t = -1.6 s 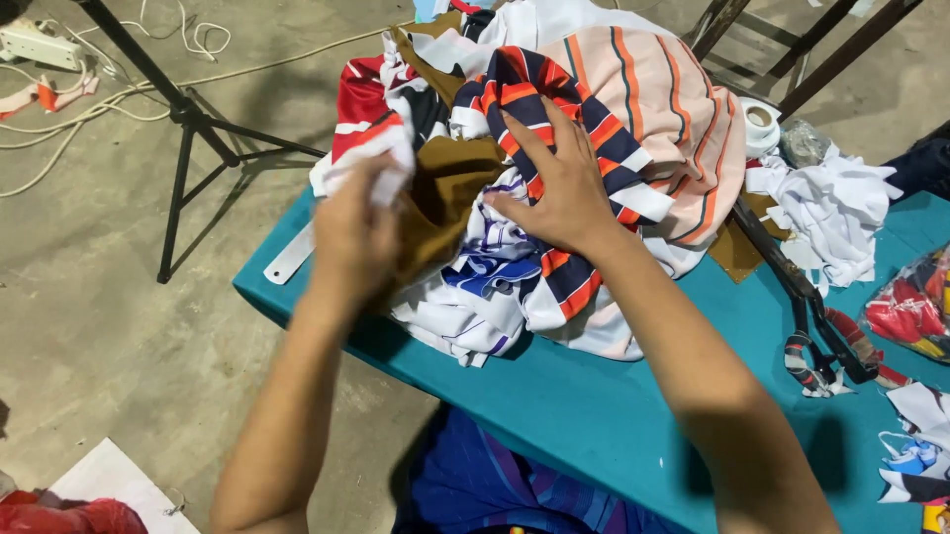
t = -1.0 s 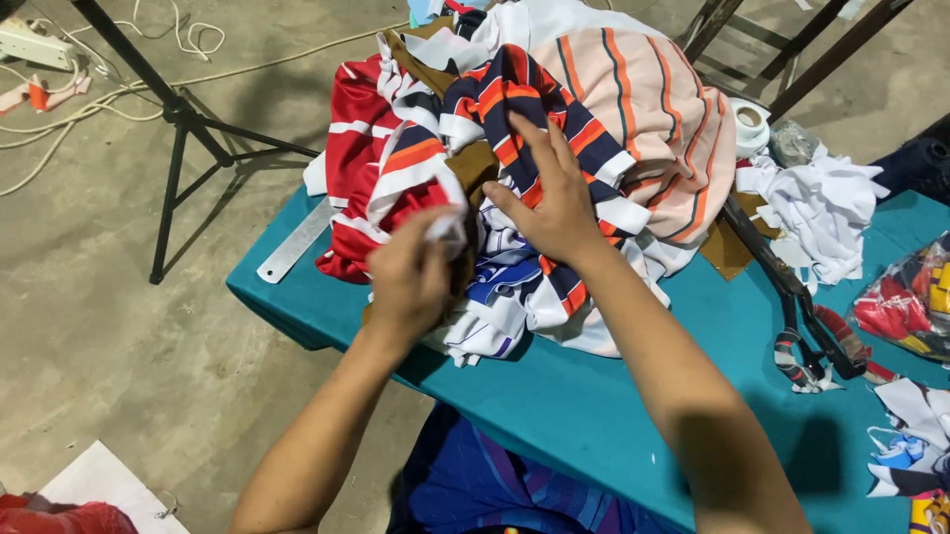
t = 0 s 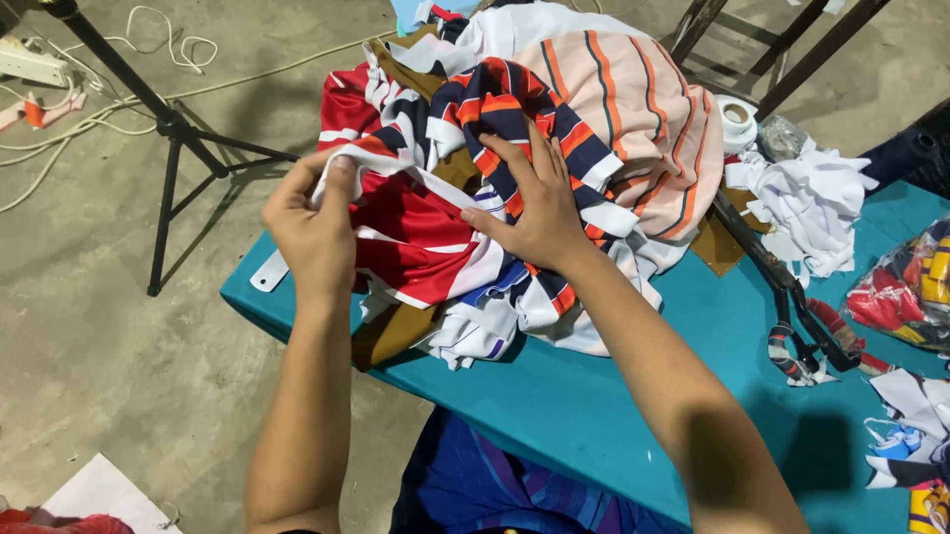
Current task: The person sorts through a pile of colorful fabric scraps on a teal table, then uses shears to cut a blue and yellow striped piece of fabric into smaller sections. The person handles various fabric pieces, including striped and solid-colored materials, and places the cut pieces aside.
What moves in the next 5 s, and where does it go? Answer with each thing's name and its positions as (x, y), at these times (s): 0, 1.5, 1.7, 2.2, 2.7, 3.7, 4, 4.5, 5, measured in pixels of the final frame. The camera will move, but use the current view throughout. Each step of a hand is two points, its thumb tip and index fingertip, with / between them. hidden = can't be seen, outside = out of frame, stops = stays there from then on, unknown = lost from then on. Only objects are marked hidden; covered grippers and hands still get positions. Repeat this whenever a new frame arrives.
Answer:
black fabric with white pinstripes: (408, 116) (351, 99) (346, 90) (446, 218) (457, 376) (847, 324) (754, 359) (701, 357) (701, 357)
red and white striped fabric: (398, 208) (337, 234) stops
navy and orange striped fabric: (531, 156) (524, 128) (522, 127) (524, 129) (525, 143) (533, 155) (533, 155) (516, 157) (527, 151)
mustard brown fabric strip: (398, 326) (398, 326) (398, 326) (398, 326) (398, 326) (398, 326) (398, 326) (340, 321) (414, 49)
white fabric with purple stripes: (482, 304) (482, 304) (482, 304) (482, 304) (482, 304) (482, 304) (509, 315) (451, 252) (426, 130)
left hand: (345, 161)/(355, 151) (272, 33)/(287, 40) (248, 1)/(281, 0) (527, 341)/(538, 338) (589, 467)/(604, 460) (483, 300)/(523, 256) (519, 282)/(513, 236) (426, 288)/(403, 197) (421, 144)/(363, 52)
right hand: (459, 216)/(481, 140) (501, 179)/(529, 139) (497, 180)/(523, 139) (499, 186)/(518, 142) (483, 211)/(499, 136) (891, 284)/(923, 272) (775, 301)/(795, 258) (623, 141)/(662, 68) (574, 143)/(603, 124)

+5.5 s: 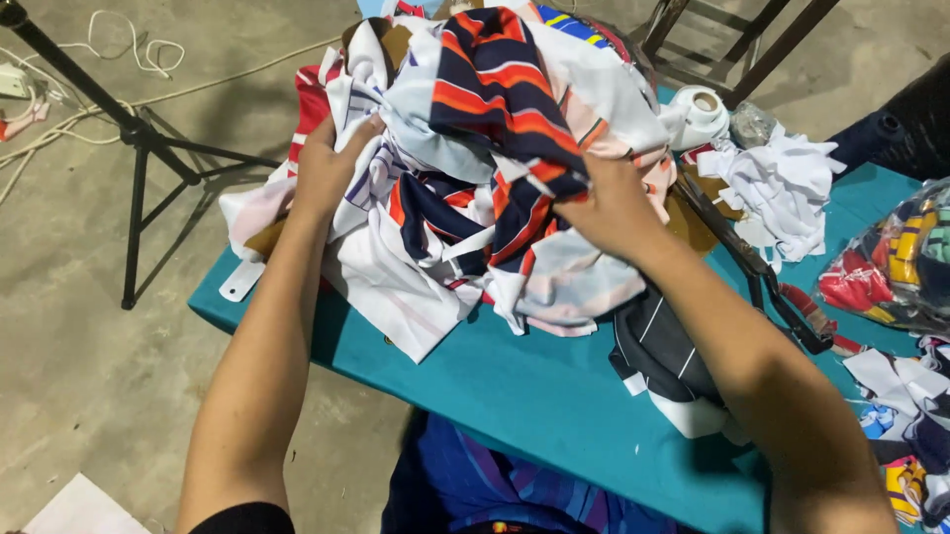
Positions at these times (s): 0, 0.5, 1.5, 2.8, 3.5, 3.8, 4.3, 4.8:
blue and yellow striped fabric: (572, 27) (572, 27) (572, 27) (572, 27) (572, 27) (587, 51) (746, 104) (761, 300)
black fabric with white pinstripes: (663, 353) (663, 353) (663, 353) hidden (494, 94) (496, 94) (502, 93) (559, 86)
navy and orange striped fabric: (505, 133) (398, 64) (448, 229) (437, 240) stops
peach striped fabric: (606, 119) (596, 49) (540, 77) hidden (520, 22) stops
white fabric with purple stripes: (378, 126) (322, 113) (324, 158) stops
left hand: (384, 114)/(367, 105) (332, 121)/(304, 89) (476, 98)/(486, 35) (452, 157)/(425, 65) (495, 99)/(484, 78) (496, 100)/(486, 83) (496, 95)/(483, 80) (622, 174)/(630, 156)
right hand: (548, 200)/(556, 179) (489, 5)/outside (547, 238)/(556, 181) unknown

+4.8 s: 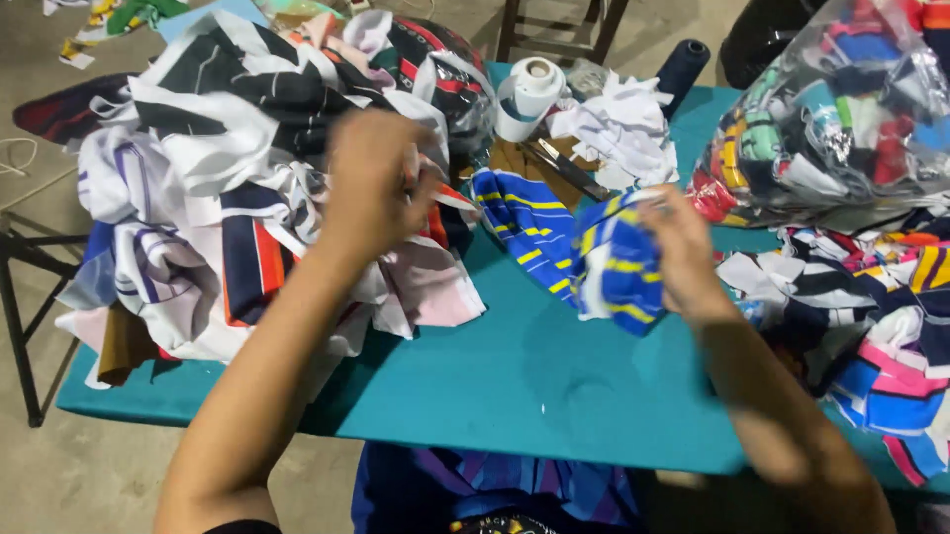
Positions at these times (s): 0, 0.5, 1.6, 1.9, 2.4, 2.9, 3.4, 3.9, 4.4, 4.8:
blue and yellow striped fabric: (572, 245) (551, 293) (571, 292) (573, 293) (533, 251) (558, 240) (543, 239) (574, 251) (557, 233) (565, 239)
large black shears: (582, 178) (582, 178) (627, 206) (672, 194) (699, 194) stops
left hand: (426, 162)/(425, 144) (419, 104)/(396, 44) (574, 338)/(561, 337) (572, 326)/(566, 327) (511, 226)/(516, 230) (549, 259)/(544, 264) (537, 225)/(526, 270) (545, 243)/(545, 259) (541, 259)/(548, 253) (517, 224)/(526, 225)
right hand: (640, 212)/(639, 204) (550, 288)/(553, 277) (623, 230)/(632, 202) (673, 224)/(681, 195) (553, 264)/(565, 245) (653, 201)/(636, 187) (563, 253)/(559, 248) (647, 218)/(640, 233) (538, 282)/(561, 269) (613, 228)/(602, 223)

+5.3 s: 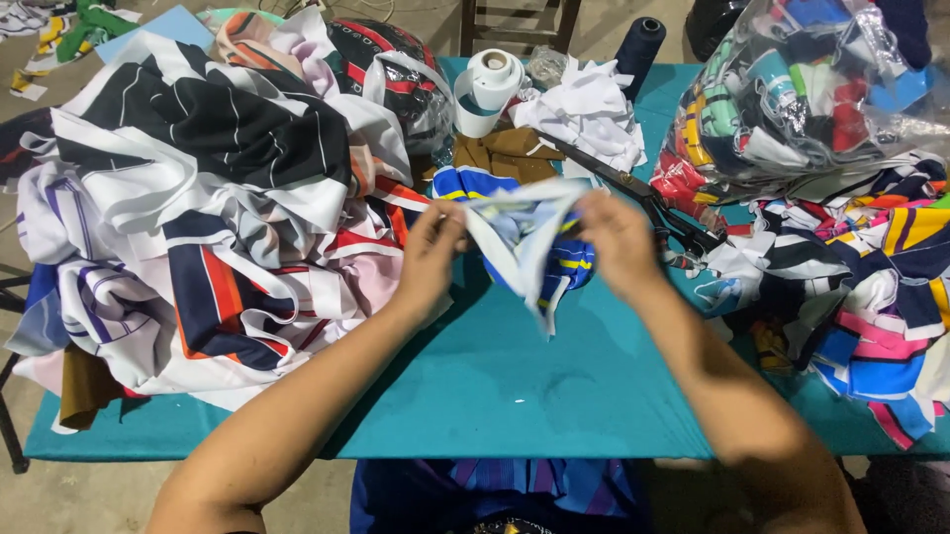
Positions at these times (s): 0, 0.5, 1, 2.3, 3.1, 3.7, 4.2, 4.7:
blue and yellow striped fabric: (520, 237) (552, 262) (515, 144) (503, 298) (588, 300) (567, 156) (560, 161) (556, 152)
left hand: (463, 215)/(472, 218) (450, 268)/(466, 246) (398, 235)/(416, 207) (442, 262)/(420, 241) (507, 261)/(520, 230) (540, 135)/(537, 109) (499, 167)/(487, 155) (480, 209)/(490, 183)
right hand: (586, 207)/(577, 202) (605, 240)/(612, 196) (661, 205)/(655, 181) (559, 267)/(556, 225) (564, 274)/(558, 269) (598, 208)/(619, 172) (617, 194)/(613, 182) (588, 221)/(598, 170)

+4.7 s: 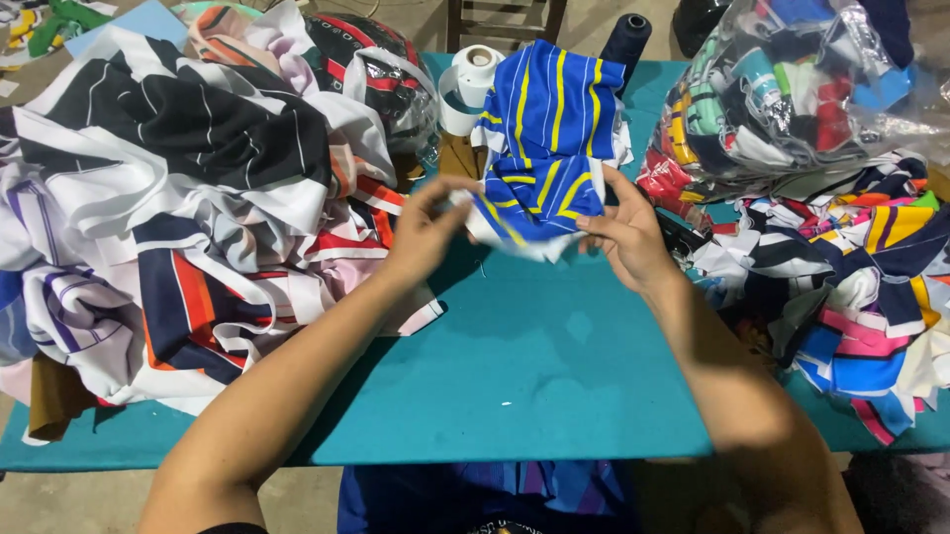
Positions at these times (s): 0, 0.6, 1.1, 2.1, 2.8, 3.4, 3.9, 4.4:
blue and yellow striped fabric: (546, 148) (538, 146) (532, 143) (534, 144) (531, 152) (526, 142) (534, 152) (530, 158)
large black shears: (671, 230) (671, 230) (671, 230) (671, 230) (624, 186) (636, 193) (623, 230) (556, 233)
left hand: (470, 207)/(480, 180) (455, 192)/(453, 168) (510, 220)/(546, 247) (462, 233)/(503, 212) (487, 237)/(516, 216) (422, 187)/(429, 162) (472, 207)/(477, 202) (500, 257)/(509, 215)
right hand: (580, 218)/(589, 166) (570, 214)/(559, 197) (557, 247)/(536, 196) (560, 222)/(549, 215) (627, 202)/(639, 183) (654, 207)/(669, 196) (635, 238)/(638, 225) (547, 239)/(556, 197)

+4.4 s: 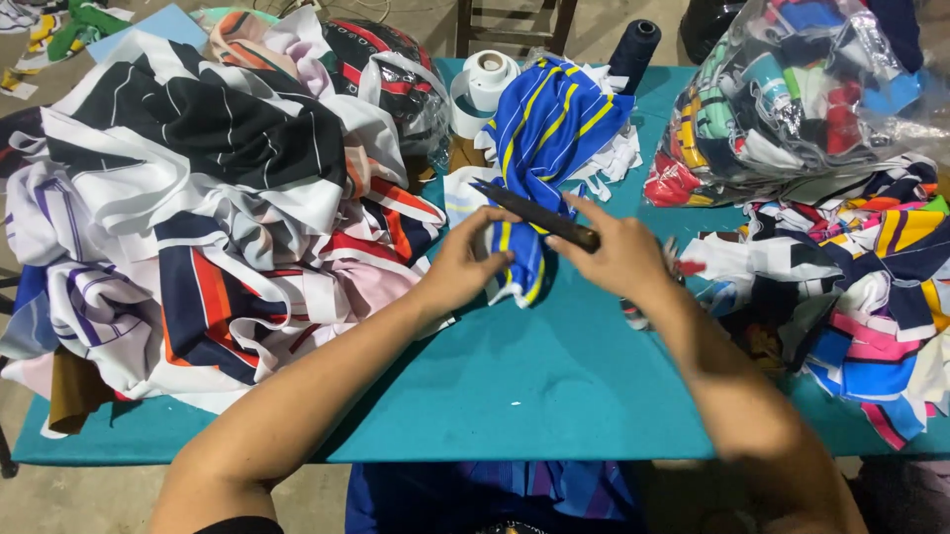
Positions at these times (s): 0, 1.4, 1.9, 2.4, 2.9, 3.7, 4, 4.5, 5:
large black shears: (579, 234) (526, 247) (527, 249) (517, 243) (521, 250) (542, 181) (538, 188) (545, 182) (549, 178)
left hand: (511, 260)/(520, 220) (513, 232)/(521, 231) (513, 233)/(521, 232) (506, 217)/(512, 220) (511, 216)/(518, 220) (499, 242)/(517, 200) (483, 242)/(515, 202) (513, 278)/(535, 234) (488, 260)/(498, 251)
right hand: (557, 243)/(566, 202) (573, 273)/(586, 236) (642, 250)/(628, 216) (590, 288)/(574, 252) (572, 322)/(556, 260) (545, 260)/(564, 215) (546, 264)/(557, 215) (562, 266)/(567, 210) (552, 252)/(572, 209)

